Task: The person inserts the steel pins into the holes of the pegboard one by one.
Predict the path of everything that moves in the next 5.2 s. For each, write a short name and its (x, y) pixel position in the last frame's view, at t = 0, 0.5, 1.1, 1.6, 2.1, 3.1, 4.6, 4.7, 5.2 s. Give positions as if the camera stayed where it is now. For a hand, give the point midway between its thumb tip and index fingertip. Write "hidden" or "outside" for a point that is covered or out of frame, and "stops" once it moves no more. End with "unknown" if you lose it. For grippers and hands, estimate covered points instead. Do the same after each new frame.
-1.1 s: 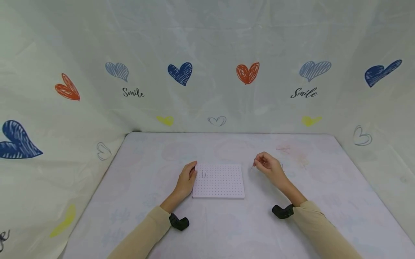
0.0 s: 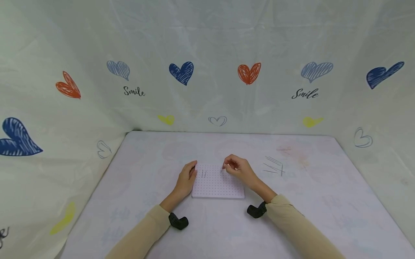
thin steel pin: (222, 170) (213, 173) (209, 174) stops
right hand: (223, 168) (212, 171) (208, 172) (207, 173) (205, 174) (216, 171) (248, 166) (251, 166) (262, 168)

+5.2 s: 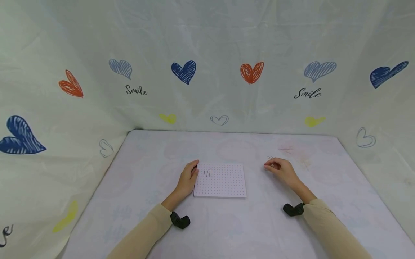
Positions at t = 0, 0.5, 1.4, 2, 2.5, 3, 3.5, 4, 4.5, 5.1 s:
right hand: (264, 167) (269, 170) (270, 172) (270, 171) (270, 173) (269, 172) (270, 169) (272, 163) (270, 162) (266, 163)

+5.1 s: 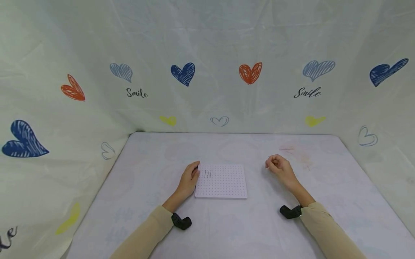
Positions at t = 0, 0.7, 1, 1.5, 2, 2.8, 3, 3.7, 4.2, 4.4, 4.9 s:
thin steel pin: (266, 168) (252, 167) (243, 167) (230, 168) (221, 171) (214, 174) stops
right hand: (267, 163) (254, 162) (245, 161) (232, 164) (222, 167) (212, 171) (212, 172) (211, 174) (221, 171) (228, 168) (246, 163)

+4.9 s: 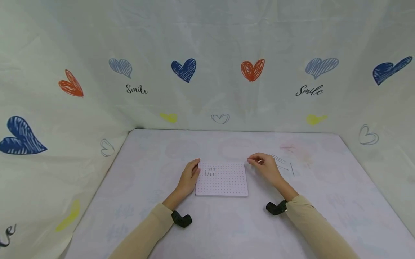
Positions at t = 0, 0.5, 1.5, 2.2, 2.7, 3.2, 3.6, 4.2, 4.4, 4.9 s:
right hand: (247, 161) (265, 160) (289, 162) (293, 165) (293, 167) (293, 168) (292, 168) (294, 168) (294, 168) (296, 163)

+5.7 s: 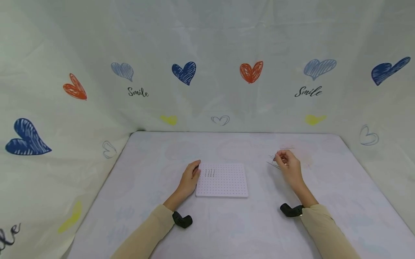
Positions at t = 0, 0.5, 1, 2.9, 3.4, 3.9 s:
thin steel pin: (273, 161) (251, 163) (231, 166) (217, 173) stops
right hand: (276, 156) (254, 158) (233, 163) (215, 174) (219, 173) (230, 167)

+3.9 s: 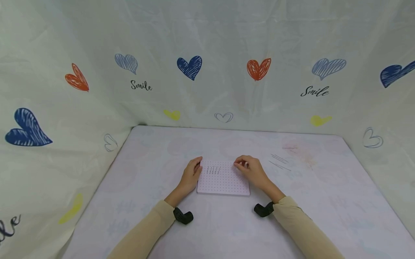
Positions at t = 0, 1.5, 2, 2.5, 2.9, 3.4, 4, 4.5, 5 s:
thin steel pin: (275, 164) (275, 164) (275, 164) (274, 164) (274, 164) (273, 163) (269, 159) (259, 160) (247, 165)
right hand: (233, 166) (274, 161) (275, 165) (275, 165) (274, 164) (272, 162) (269, 157) (258, 158) (247, 162)

